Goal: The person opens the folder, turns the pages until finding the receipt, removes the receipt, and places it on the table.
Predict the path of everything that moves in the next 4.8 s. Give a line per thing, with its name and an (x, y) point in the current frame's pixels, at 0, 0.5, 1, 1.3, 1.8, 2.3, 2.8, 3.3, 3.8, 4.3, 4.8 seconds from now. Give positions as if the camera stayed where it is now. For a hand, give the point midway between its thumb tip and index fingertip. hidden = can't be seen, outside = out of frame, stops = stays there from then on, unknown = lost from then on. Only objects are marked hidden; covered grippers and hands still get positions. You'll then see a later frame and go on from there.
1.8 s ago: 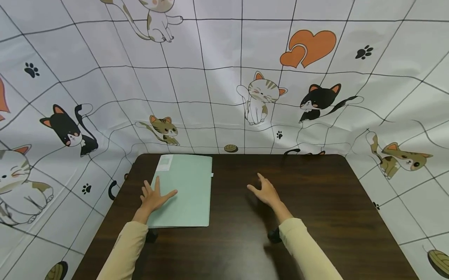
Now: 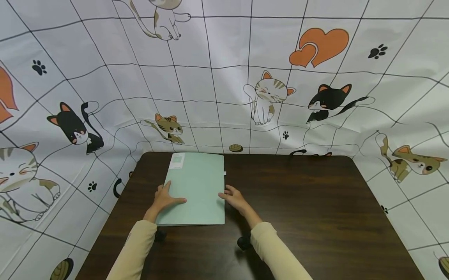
mint green folder: (195, 187) (203, 189) (228, 190) (241, 191) (250, 191) (250, 190) (250, 191) (250, 188) (241, 184) (232, 180) (225, 181)
left hand: (176, 189) (184, 191) (208, 195) (221, 196) (232, 200) (247, 217) (245, 213) (244, 207) (236, 199) (230, 190) (222, 179)
right hand: (220, 189) (229, 185) (254, 184) (269, 185) (278, 187) (279, 189) (280, 190) (279, 192) (277, 192) (274, 194) (274, 196)

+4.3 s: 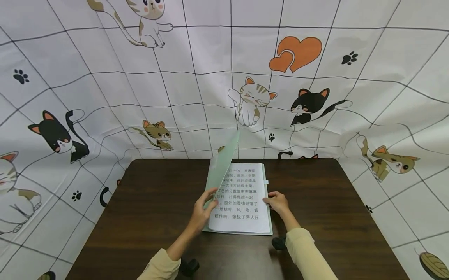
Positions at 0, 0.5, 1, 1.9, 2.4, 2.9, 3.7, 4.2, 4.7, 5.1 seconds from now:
mint green folder: (220, 184) (213, 185) (207, 190) (205, 188) (206, 190) (206, 191) (207, 190) (209, 191) stops
left hand: (216, 193) (208, 183) (197, 180) (146, 180) (137, 191) (148, 193) (188, 196) (197, 199) (201, 202) (202, 202)
right hand: (263, 196) (262, 199) (262, 196) (263, 193) (264, 193) (263, 193) (264, 193) (264, 193) (265, 191) (267, 183)

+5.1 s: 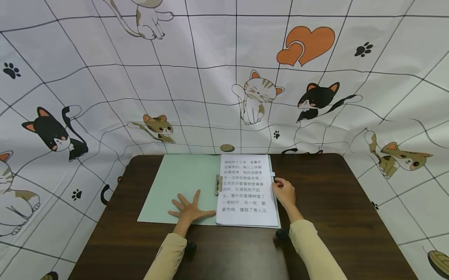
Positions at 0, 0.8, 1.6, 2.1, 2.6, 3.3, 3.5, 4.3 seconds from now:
right hand: (271, 180) (265, 164) (260, 164) (260, 164) (262, 168) (263, 177) (264, 179) (263, 183)

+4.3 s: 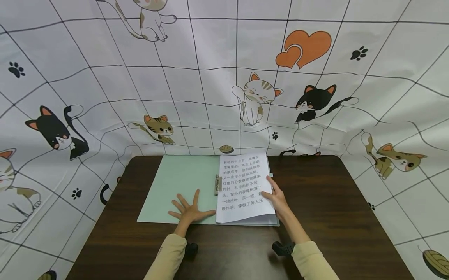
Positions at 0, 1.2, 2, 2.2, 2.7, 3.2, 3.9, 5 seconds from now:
white page with Chinese text: (246, 186) (241, 183) (236, 182) (234, 180) (228, 179) (224, 183) (222, 181) (218, 187)
left hand: (205, 199) (198, 192) (217, 172) (224, 166) (230, 164) (223, 161) (213, 169) (211, 180)
right hand: (262, 183) (252, 179) (239, 177) (235, 179) (230, 183) (224, 190) (222, 193) (221, 197)

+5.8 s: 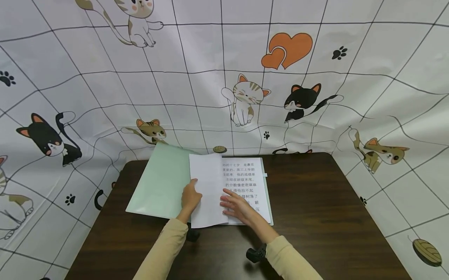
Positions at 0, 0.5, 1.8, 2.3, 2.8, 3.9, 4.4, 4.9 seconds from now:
right hand: (222, 193) (238, 184) (263, 173) (258, 174) (255, 174) (254, 173) (254, 175) (253, 178)

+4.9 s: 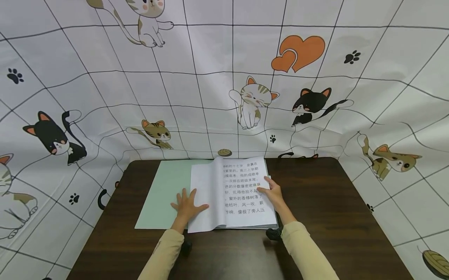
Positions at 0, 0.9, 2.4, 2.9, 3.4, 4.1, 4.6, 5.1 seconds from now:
white page with Chinese text: (246, 191) (246, 190) (244, 188) (241, 188) (238, 186) (235, 184) (223, 184) (220, 185)
left hand: (199, 196) (200, 197) (199, 197) (196, 195) (194, 196) (196, 192) (212, 177) (215, 169)
right hand: (258, 181) (260, 184) (256, 183) (251, 185) (244, 188) (233, 193) (224, 200) (219, 203)

